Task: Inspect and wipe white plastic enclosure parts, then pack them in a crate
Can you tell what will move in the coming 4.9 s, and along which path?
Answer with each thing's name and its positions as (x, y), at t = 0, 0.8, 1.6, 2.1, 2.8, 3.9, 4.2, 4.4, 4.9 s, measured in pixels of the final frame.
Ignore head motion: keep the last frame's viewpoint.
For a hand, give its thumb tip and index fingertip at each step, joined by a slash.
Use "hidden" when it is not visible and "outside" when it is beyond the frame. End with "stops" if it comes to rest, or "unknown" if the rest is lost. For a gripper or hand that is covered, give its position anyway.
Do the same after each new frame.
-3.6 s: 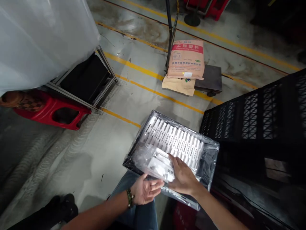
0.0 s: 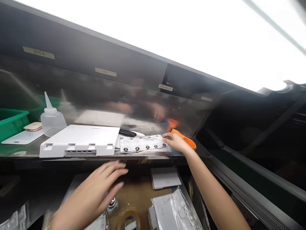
black and white pen: (131, 134) (131, 134) (131, 134) (131, 134) (131, 134) (130, 131) (139, 130) (175, 121) (195, 137)
right hand: (164, 139)/(161, 137) (157, 132)/(156, 134) (153, 133)/(148, 129) (157, 138)/(161, 139) (157, 138)/(158, 134) (140, 135)/(140, 130) (152, 131)/(152, 129) (188, 128)/(189, 127) (201, 143)/(202, 142)

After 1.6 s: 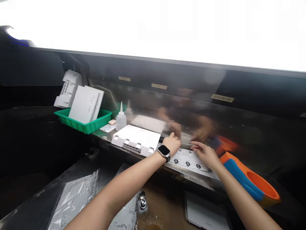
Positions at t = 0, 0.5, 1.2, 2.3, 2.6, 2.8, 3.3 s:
black and white pen: (170, 143) (170, 143) (170, 143) (170, 140) (181, 142) (236, 143) (278, 179)
left hand: (177, 143)/(178, 144) (179, 148)/(177, 146) (177, 162)/(179, 154) (158, 151)/(156, 142) (158, 151)/(156, 142) (157, 150)/(156, 142) (157, 151)/(158, 140)
right hand: (195, 149)/(190, 143) (201, 157)/(207, 160) (201, 157)/(203, 152) (180, 146)/(181, 142) (196, 146)/(196, 144) (262, 159)/(263, 158) (294, 196)/(297, 195)

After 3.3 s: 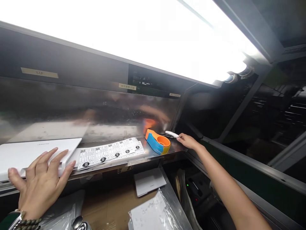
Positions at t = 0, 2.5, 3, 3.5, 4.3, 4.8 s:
black and white pen: (171, 134) (158, 134) (155, 133) (159, 137) (155, 138) (151, 139)
orange and blue tape dispenser: (158, 142) (158, 142) (158, 142) (158, 142) (151, 144) (179, 140)
right hand: (177, 140)/(179, 138) (165, 133)/(166, 132) (163, 132)/(165, 131) (162, 136)/(163, 136) (156, 150)/(157, 144) (180, 139)/(183, 138)

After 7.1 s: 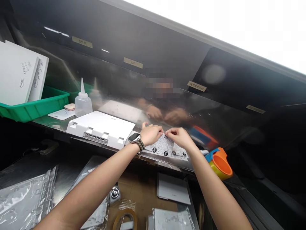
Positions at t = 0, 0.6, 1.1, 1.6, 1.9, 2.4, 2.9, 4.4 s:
small printed white label: hidden hidden hidden hidden hidden (178, 146) (177, 147) (177, 153)
right hand: (167, 134)/(165, 136) (168, 135)/(165, 138) (167, 135)/(166, 138) (173, 130)/(171, 138) (178, 132)/(180, 139) (182, 135)/(184, 142) (181, 141)/(185, 142) (164, 137)/(163, 139)

